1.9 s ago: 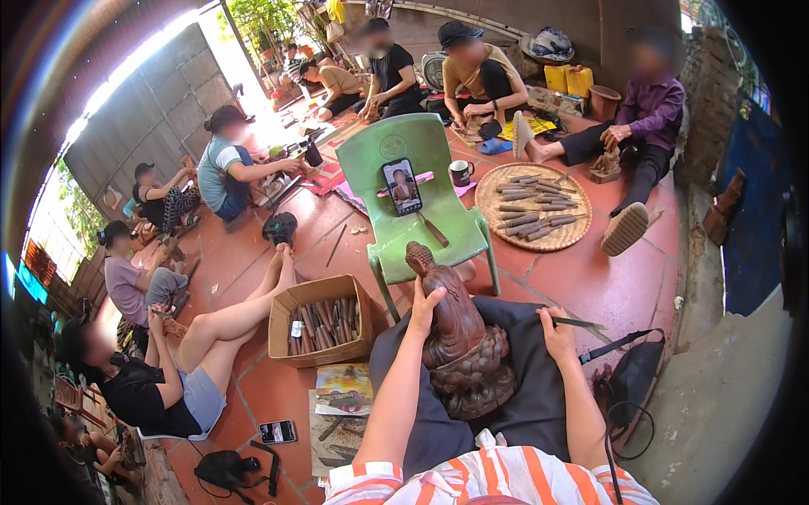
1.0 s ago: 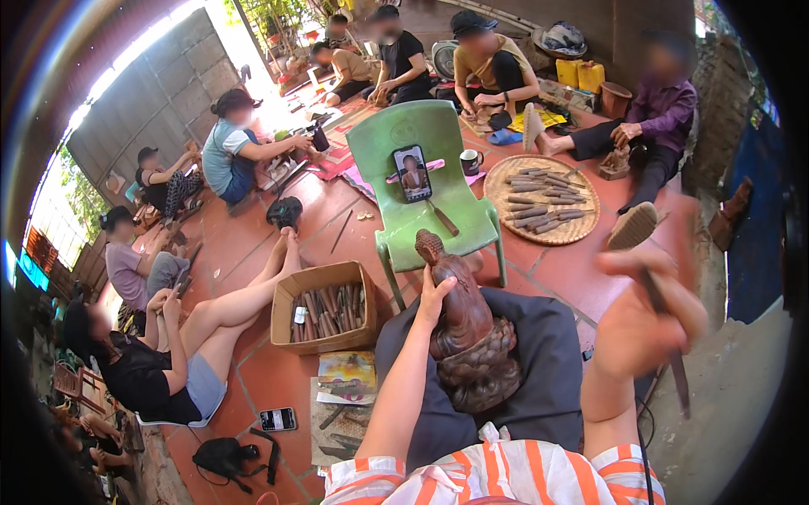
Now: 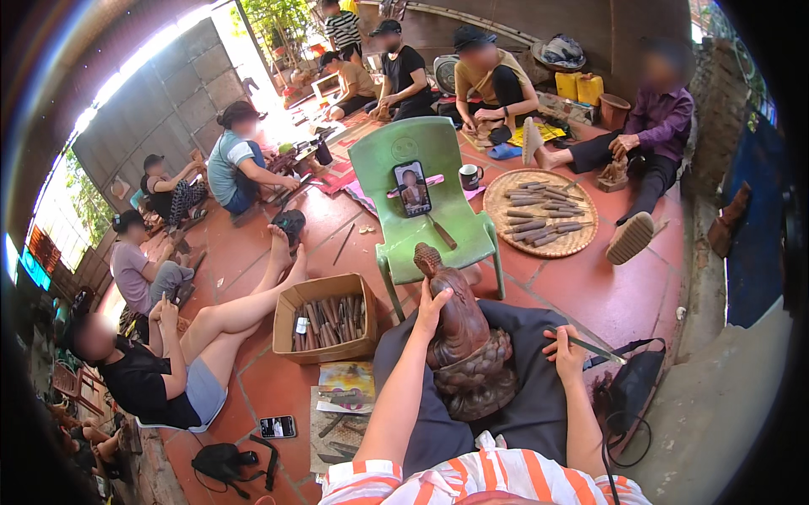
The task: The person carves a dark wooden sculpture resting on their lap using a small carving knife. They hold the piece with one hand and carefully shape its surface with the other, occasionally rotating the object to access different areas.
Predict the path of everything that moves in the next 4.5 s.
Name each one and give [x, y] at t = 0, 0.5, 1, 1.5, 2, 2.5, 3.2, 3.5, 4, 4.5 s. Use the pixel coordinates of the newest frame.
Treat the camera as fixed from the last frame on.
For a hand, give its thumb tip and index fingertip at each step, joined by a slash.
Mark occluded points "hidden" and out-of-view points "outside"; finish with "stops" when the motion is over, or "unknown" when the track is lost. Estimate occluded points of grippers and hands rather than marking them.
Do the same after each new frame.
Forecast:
left hand: [448, 289]/[434, 271] [453, 292]/[435, 271] [451, 293]/[440, 277] [451, 292]/[440, 276] [451, 291]/[440, 275] [453, 290]/[436, 275] [453, 294]/[438, 277] [445, 286]/[420, 271] [298, 195]/[268, 155] [274, 202]/[243, 158]

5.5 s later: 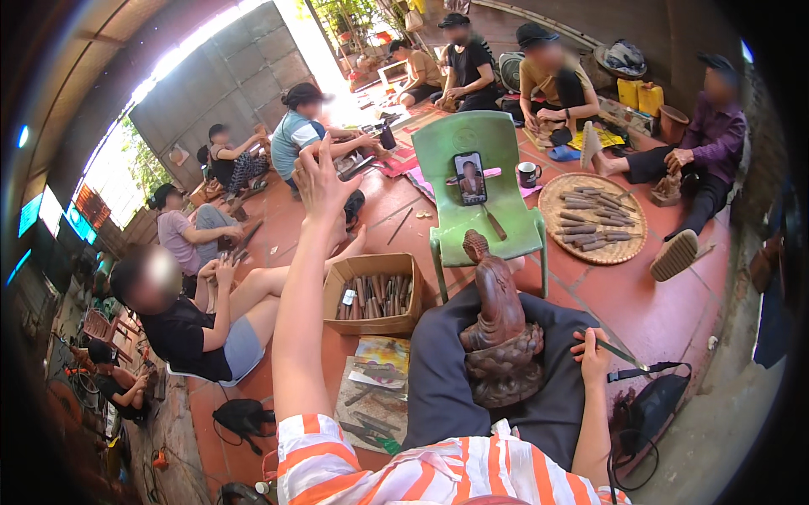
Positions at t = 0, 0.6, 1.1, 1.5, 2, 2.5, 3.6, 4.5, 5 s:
left hand: [356, 178]/[328, 135] [368, 179]/[341, 133] [382, 175]/[354, 128] [392, 163]/[357, 117] [433, 222]/[410, 169] [354, 207]/[325, 169] [275, 222]/[241, 197] [286, 229]/[254, 204] [300, 221]/[268, 194]

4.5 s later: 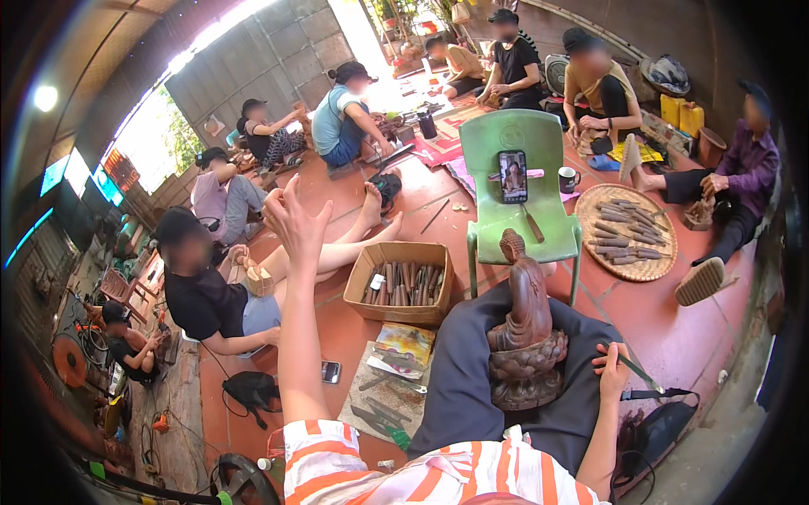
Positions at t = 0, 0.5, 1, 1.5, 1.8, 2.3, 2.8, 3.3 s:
left hand: [325, 205]/[295, 177] [341, 199]/[311, 168] [381, 201]/[356, 171] [476, 273]/[464, 239] [480, 269]/[470, 234] [445, 195]/[403, 155] [536, 157]/[473, 76] [529, 286]/[492, 252]

